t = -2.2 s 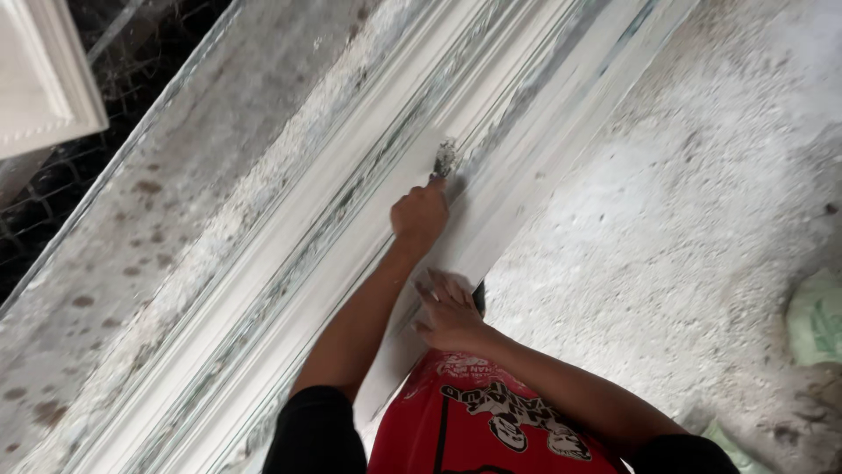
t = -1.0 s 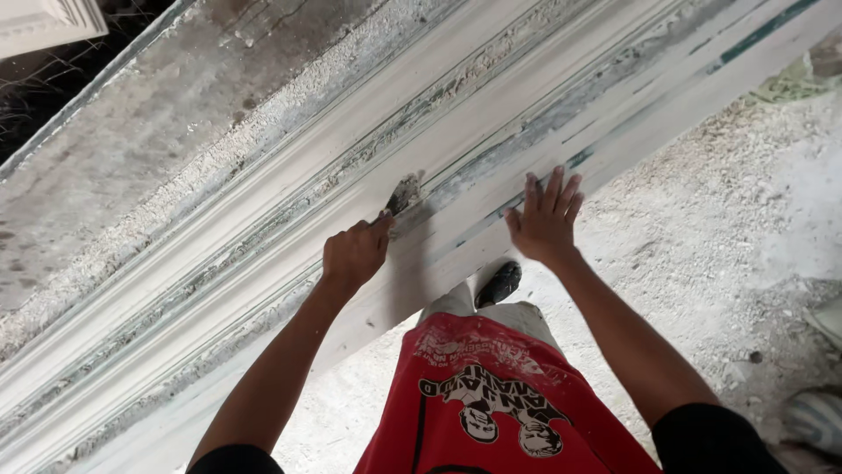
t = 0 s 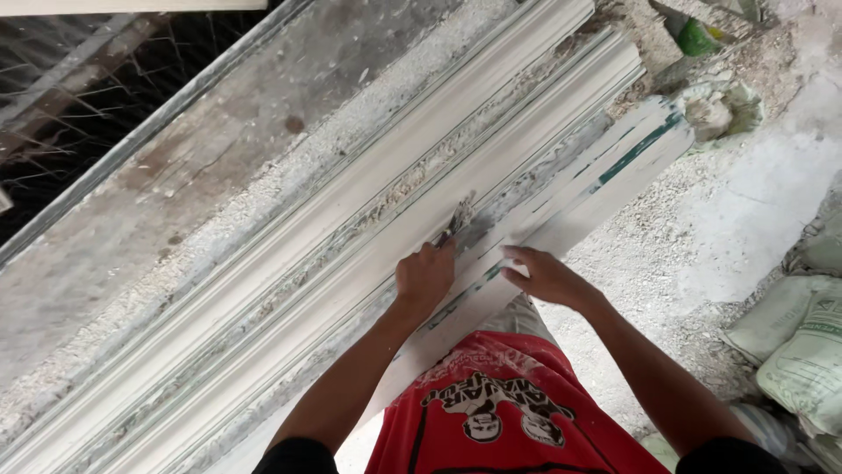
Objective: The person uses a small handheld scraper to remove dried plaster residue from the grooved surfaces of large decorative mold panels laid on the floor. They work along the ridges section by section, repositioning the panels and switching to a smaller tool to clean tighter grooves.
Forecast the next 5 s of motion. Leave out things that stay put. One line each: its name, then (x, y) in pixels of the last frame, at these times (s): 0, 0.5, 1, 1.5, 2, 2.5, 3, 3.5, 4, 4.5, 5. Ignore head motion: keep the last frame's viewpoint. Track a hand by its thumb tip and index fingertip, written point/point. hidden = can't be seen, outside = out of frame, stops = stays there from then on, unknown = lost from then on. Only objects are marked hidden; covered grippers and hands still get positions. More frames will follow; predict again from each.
metal scraper with purple handle: (449, 232) (534, 158) (545, 145) (555, 140) (594, 111) (636, 66) (480, 202) (438, 340) (419, 343) (384, 453) outside
left hand: (448, 256)/(453, 242) (534, 184)/(535, 170) (551, 168)/(548, 155) (563, 162)/(562, 150) (596, 134)/(594, 122) (631, 92)/(637, 73) (498, 219)/(471, 211) (470, 343)/(455, 346) (426, 338)/(435, 335) (401, 457)/(392, 447) outside
right hand: (502, 269)/(503, 246) (621, 160)/(608, 157) (616, 108)/(626, 84) (621, 108)/(629, 84) (617, 115)/(625, 96) (617, 117)/(621, 106) (619, 110)/(626, 97) (523, 171)/(518, 168) (478, 253)/(489, 255) (401, 352)/(400, 344) (372, 333)/(358, 308)

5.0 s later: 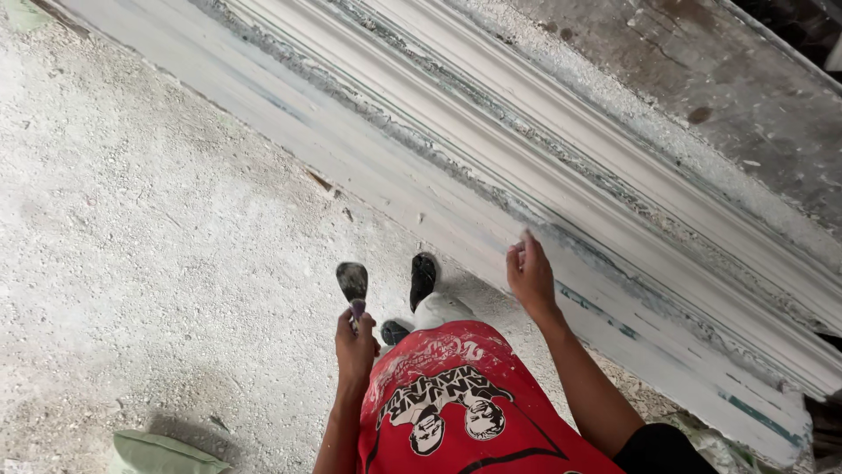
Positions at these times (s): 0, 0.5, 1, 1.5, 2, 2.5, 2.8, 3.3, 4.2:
metal scraper with purple handle: (355, 298) (296, 227) (161, 202) (53, 164) outside outside outside outside outside
left hand: (365, 315)/(360, 309) (313, 241)/(307, 239) (178, 215)/(168, 214) (68, 173)/(63, 178) outside outside outside outside outside
right hand: (509, 248)/(523, 228) (480, 211)/(504, 192) (280, 121)/(298, 129) (186, 74)/(202, 81) outside outside outside outside outside

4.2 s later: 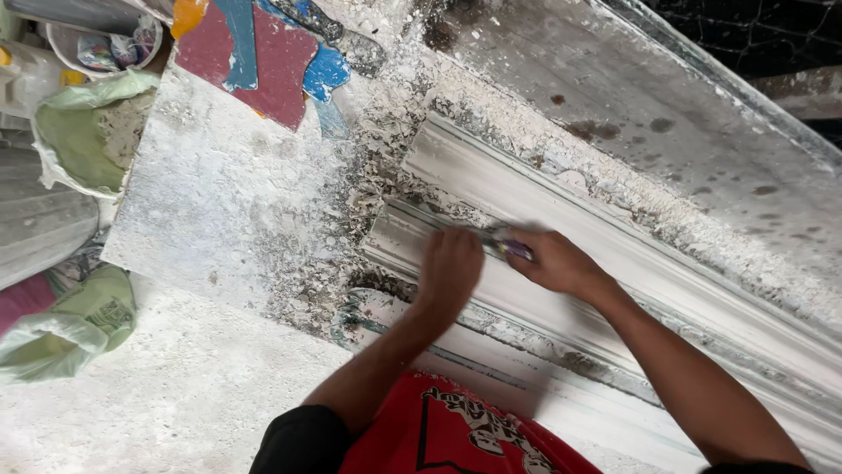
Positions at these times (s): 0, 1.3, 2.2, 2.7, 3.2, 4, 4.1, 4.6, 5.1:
metal scraper with purple handle: (497, 242) (469, 226) (581, 286) (634, 316) (668, 328) (751, 354) (740, 355) (812, 393) (831, 399)
left hand: (464, 244)/(462, 239) (460, 222)/(468, 220) (569, 279)/(572, 273) (618, 310)/(617, 307) (666, 331)/(658, 325) (752, 366)/(735, 348) (745, 370)/(731, 345) (811, 394)/(804, 386) (829, 402)/(823, 390)
right hand: (504, 258)/(489, 232) (608, 386)/(628, 379) (607, 384)/(625, 377) (599, 384)/(620, 379) (592, 376)/(610, 371) (752, 452)/(772, 449) (739, 442)/(753, 433) (740, 451)/(759, 439) outside

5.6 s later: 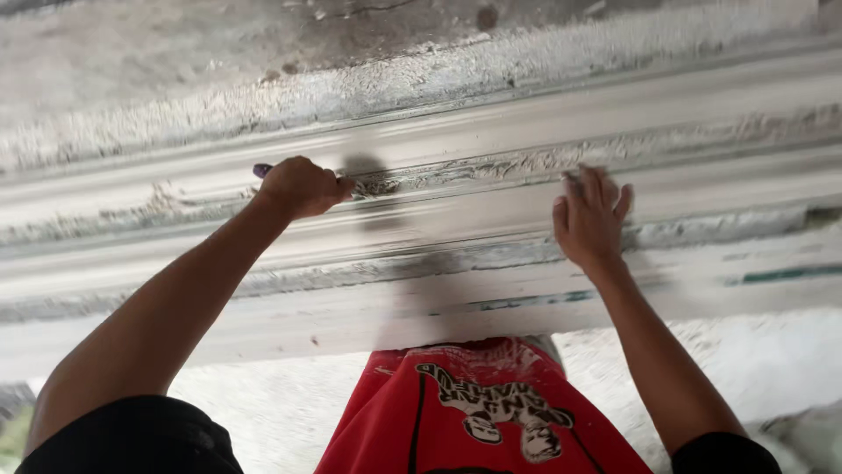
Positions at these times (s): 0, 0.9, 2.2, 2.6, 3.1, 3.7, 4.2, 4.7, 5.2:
metal scraper with purple handle: (342, 186) (344, 183) (383, 192) (425, 188) (322, 203) (442, 180) (426, 184) (501, 173) (561, 164)
left hand: (334, 199)/(342, 189) (341, 192)/(343, 179) (372, 186)/(373, 187) (408, 199)/(413, 193) (319, 210)/(324, 201) (436, 195)/(436, 188) (417, 191)/(427, 181) (502, 189)/(499, 182) (548, 172)/(553, 165)
right hand: (562, 201)/(568, 179) (595, 241)/(612, 216) (612, 247)/(634, 227) (609, 248)/(631, 230) (604, 256)/(624, 234) (602, 255)/(622, 230) (599, 257)/(616, 232) (597, 258)/(614, 234) (589, 258)/(608, 233)

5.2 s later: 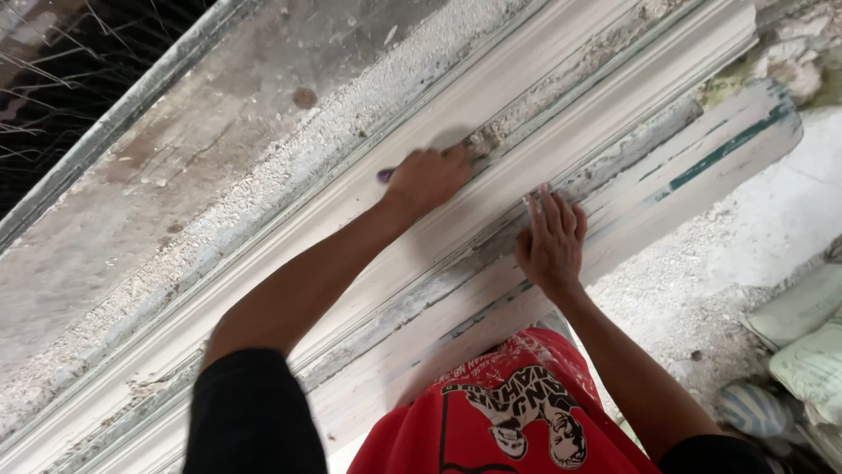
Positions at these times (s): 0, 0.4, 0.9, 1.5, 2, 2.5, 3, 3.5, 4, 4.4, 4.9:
metal scraper with purple handle: (454, 162) (510, 114) (536, 101) (642, 22) outside outside outside outside (473, 258) (392, 430) outside
left hand: (446, 176)/(448, 166) (504, 131)/(504, 125) (533, 113)/(534, 97) (648, 19)/(634, 17) outside outside outside (480, 26)/outside (496, 278)/(469, 266) (415, 432)/(388, 427) outside
right hand: (528, 229)/(531, 198) (512, 244)/(520, 209) (696, 99)/(716, 60) (696, 107)/(711, 65) (694, 103)/(711, 62) (696, 102)/(710, 63) (695, 103)/(713, 63) (687, 106)/(701, 70) (671, 102)/(676, 80) (450, 283)/(443, 275) (337, 429)/(339, 419)

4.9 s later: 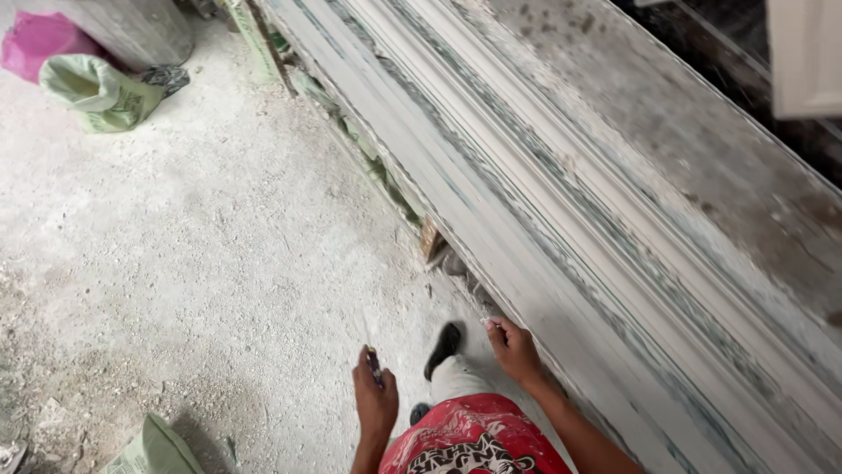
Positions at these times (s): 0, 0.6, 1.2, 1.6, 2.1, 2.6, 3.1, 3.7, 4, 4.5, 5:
metal scraper with purple handle: (371, 353) (366, 194) (433, 143) (409, 115) (381, 84) (356, 53) (347, 54) (312, 13) (319, 26) (383, 104) (415, 125)
left hand: (385, 373)/(365, 351) (377, 210)/(361, 185) (443, 152)/(427, 143) (414, 129)/(404, 119) (394, 109)/(385, 101) (369, 78)/(359, 68) (350, 62)/(341, 53) (324, 34)/(320, 28) (319, 34)/(314, 26) (370, 110)/(371, 106) (400, 124)/(411, 128)
right hand: (488, 325)/(488, 325) (464, 159)/(471, 142) (474, 159)/(484, 141) (470, 148)/(478, 134) (438, 113)/(444, 98) (440, 119)/(446, 104) (442, 118)/(447, 102) (442, 119)/(447, 104) (440, 116)/(444, 101) (446, 128)/(455, 118) (490, 308)/(510, 304)

